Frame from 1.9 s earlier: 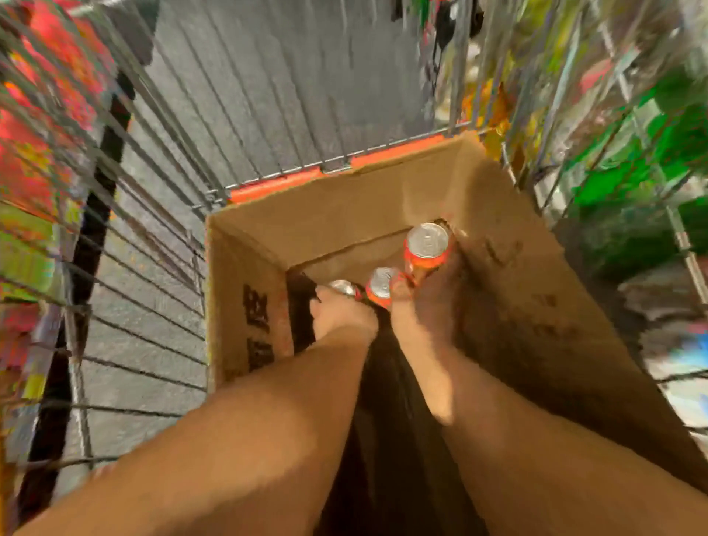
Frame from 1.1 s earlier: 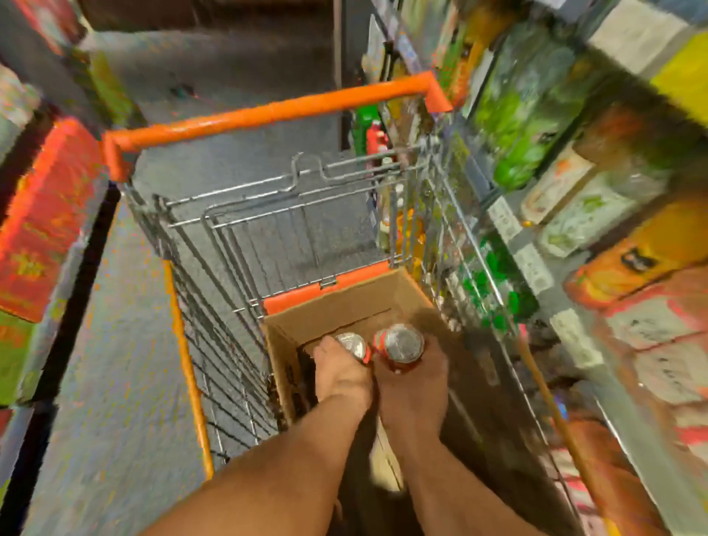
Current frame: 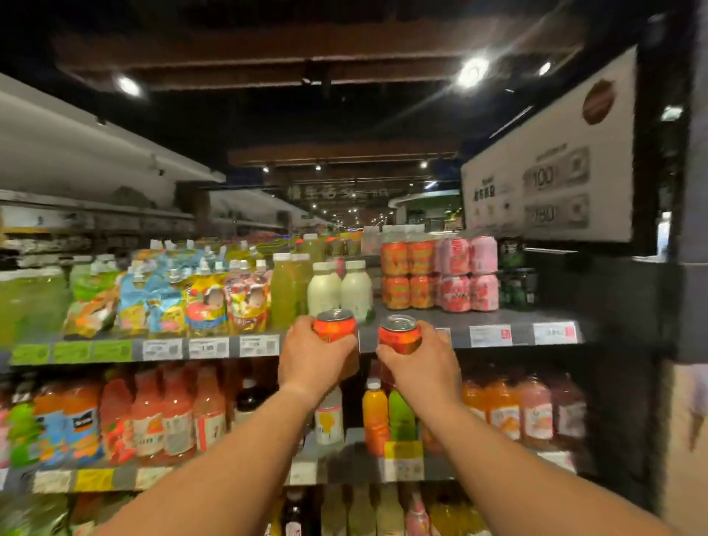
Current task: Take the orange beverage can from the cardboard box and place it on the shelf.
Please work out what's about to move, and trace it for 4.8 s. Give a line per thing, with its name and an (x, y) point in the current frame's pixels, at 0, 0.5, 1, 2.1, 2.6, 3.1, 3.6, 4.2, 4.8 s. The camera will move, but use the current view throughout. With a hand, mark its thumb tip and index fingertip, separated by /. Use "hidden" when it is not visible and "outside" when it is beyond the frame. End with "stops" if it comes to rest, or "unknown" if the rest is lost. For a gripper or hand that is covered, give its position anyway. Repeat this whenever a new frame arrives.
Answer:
orange beverage can: (334, 329) (412, 278) (408, 291) stops
orange beverage can: (399, 336) (458, 281) (436, 294) (426, 293) stops
left hand: (353, 335)/(328, 327) (428, 282)/(411, 278) (423, 292)/(412, 295) (404, 297)/(399, 298) (427, 289)/(413, 287) (281, 512)/(260, 502) outside outside outside
right hand: (380, 341)/(404, 326) (443, 284)/(461, 273) (425, 288)/(442, 291) (428, 295)/(433, 292) (426, 286)/(439, 284) (313, 505)/(322, 464) outside outside outside

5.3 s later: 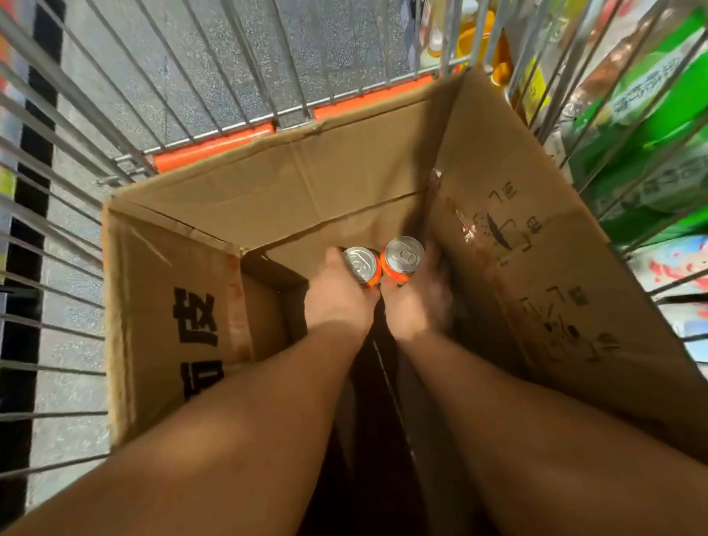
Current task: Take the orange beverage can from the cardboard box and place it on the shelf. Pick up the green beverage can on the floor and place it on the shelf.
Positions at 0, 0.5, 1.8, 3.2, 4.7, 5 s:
orange beverage can: (402, 260) (432, 285) hidden hidden hidden hidden
right hand: (391, 268)/(430, 244) (392, 289)/(465, 275) unknown

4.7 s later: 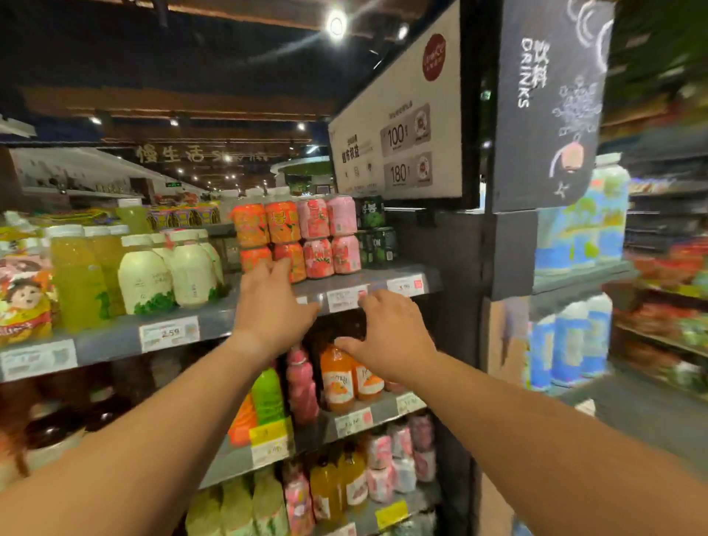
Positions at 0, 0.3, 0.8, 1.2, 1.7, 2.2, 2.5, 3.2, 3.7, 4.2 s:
left hand: (318, 305)/(289, 264) (413, 368)/(379, 312) outside outside outside outside outside outside outside outside
right hand: (333, 338)/(361, 307) (437, 405)/(470, 373) outside outside outside outside outside outside outside outside

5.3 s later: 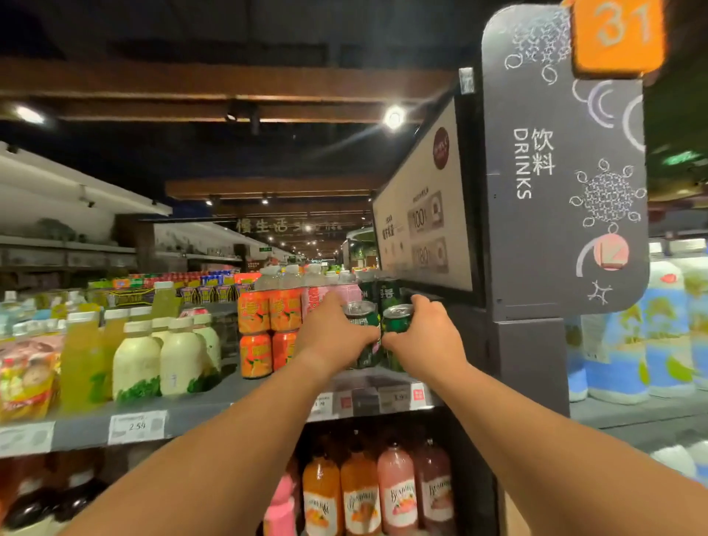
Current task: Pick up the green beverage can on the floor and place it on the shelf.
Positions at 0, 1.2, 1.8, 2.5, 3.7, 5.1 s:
green beverage can: (362, 329) (372, 300) stops
green beverage can: (398, 329) (396, 300) stops
left hand: (378, 330)/(348, 300) (378, 296)/(364, 288) (371, 297)/(366, 288) (378, 299)/(366, 286) outside unknown
right hand: (382, 337)/(408, 306) (387, 291)/(396, 287) (384, 296)/(398, 287) (389, 296)/(399, 273) outside unknown

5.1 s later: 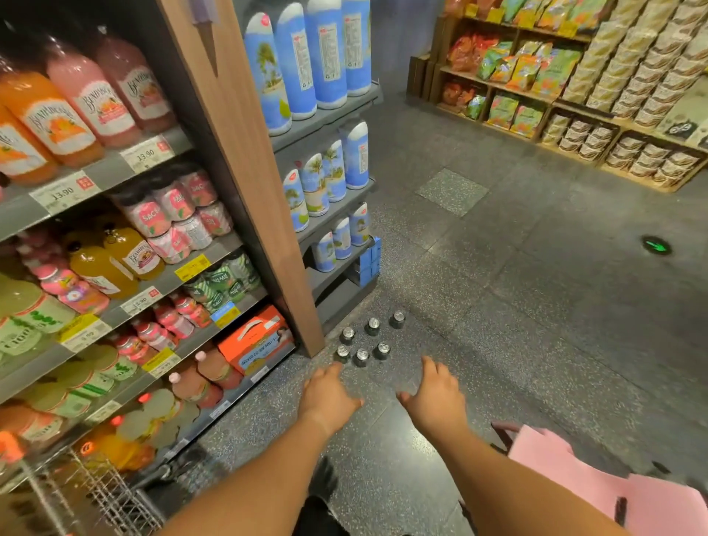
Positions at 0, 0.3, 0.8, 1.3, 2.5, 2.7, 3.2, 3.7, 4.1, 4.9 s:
green beverage can: (361, 357) (361, 357) (361, 357) (365, 355) (294, 302) (209, 252) outside outside outside outside
green beverage can: (382, 350) (382, 350) (382, 350) (380, 348) (331, 265) (256, 210) outside outside outside outside
left hand: (365, 398)/(335, 360) (368, 361)/(344, 334) (367, 365)/(356, 349) (366, 362)/(365, 345) (303, 309)/(284, 284) (226, 264)/(197, 236) outside outside outside outside
right hand: (395, 387)/(427, 353) (391, 368)/(412, 344) (381, 359)/(394, 343) (378, 357)/(384, 336) (328, 282)/(329, 260) (252, 232)/(251, 197) outside outside outside outside

